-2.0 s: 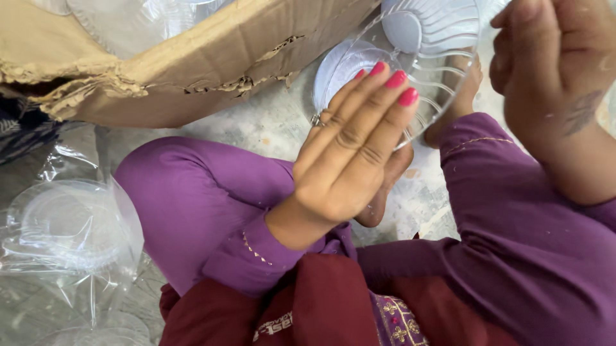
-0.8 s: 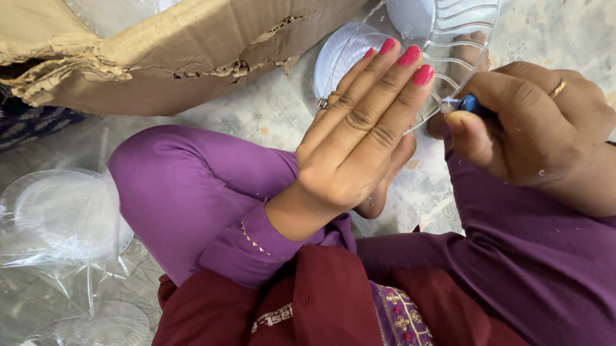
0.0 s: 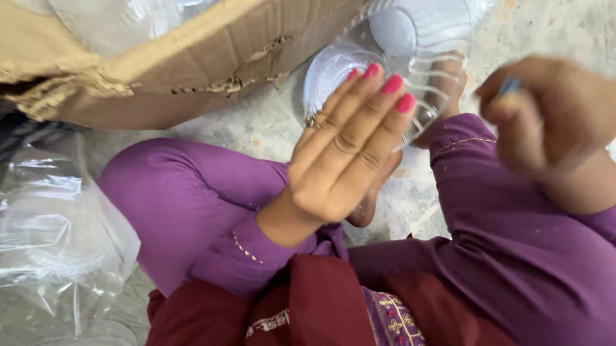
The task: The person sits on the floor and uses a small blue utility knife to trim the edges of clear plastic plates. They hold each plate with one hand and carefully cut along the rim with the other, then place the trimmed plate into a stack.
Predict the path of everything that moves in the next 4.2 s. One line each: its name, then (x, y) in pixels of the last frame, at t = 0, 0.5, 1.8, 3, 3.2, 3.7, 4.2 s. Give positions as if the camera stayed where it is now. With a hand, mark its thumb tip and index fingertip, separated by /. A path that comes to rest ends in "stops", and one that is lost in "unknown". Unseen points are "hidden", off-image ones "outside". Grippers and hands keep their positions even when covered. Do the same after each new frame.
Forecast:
clear ribbed plastic plate: (393, 71) (404, 80) (410, 87) (401, 174) (400, 178) (404, 183) (407, 196)
small blue utility knife: (509, 87) (457, 134) (497, 99) (489, 150) (477, 148) (485, 156) (475, 165)
left hand: (398, 126)/(407, 93) (398, 140)/(417, 107) (439, 138)/(445, 116) (408, 125)/(394, 129) (417, 140)/(399, 136) (426, 147)/(388, 140) (444, 166)/(397, 163)
right hand: (501, 85)/(494, 81) (441, 144)/(461, 111) (487, 103)/(504, 81) (477, 169)/(466, 131) (467, 168)/(448, 128) (490, 175)/(453, 137) (482, 186)/(440, 149)

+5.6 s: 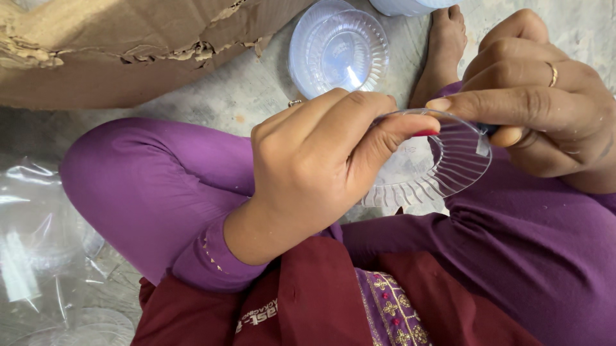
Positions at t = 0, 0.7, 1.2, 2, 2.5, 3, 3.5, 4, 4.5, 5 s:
clear ribbed plastic plate: (402, 159) (405, 162) (411, 176) (410, 175) (407, 172) (403, 167) (397, 162) (403, 192) (400, 210) (397, 209)
small blue utility knife: (486, 130) (485, 135) (471, 141) (487, 139) (475, 142) (466, 139) (457, 128) (484, 94) (455, 143) (451, 145)
left hand: (434, 124)/(384, 119) (434, 139)/(388, 130) (451, 147)/(410, 117) (444, 145)/(397, 132) (446, 144)/(393, 137) (431, 141)/(385, 132) (432, 135)/(378, 130) (434, 140)/(401, 134) (439, 168)/(404, 156) (433, 157)/(401, 148)
right hand: (495, 150)/(450, 110) (498, 154)/(444, 117) (484, 157)/(433, 125) (501, 155)/(451, 130) (487, 156)/(439, 127) (483, 150)/(433, 128) (467, 130)/(424, 117) (507, 93)/(456, 86) (527, 266)/(430, 150) (509, 259)/(425, 141)

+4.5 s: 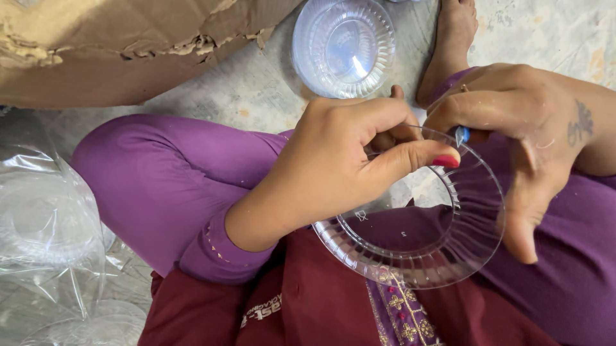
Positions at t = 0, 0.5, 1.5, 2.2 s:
clear ribbed plastic plate: (406, 204) (403, 203) (391, 193) (383, 199)
small blue utility knife: (464, 135) (459, 136) (456, 131) (446, 133)
left hand: (446, 161)/(410, 149) (441, 149)/(407, 140) (432, 140)/(395, 127) (441, 159)/(394, 145)
right hand: (537, 260)/(437, 141) (519, 253)/(432, 132) (514, 233)/(440, 124) (501, 238)/(437, 134)

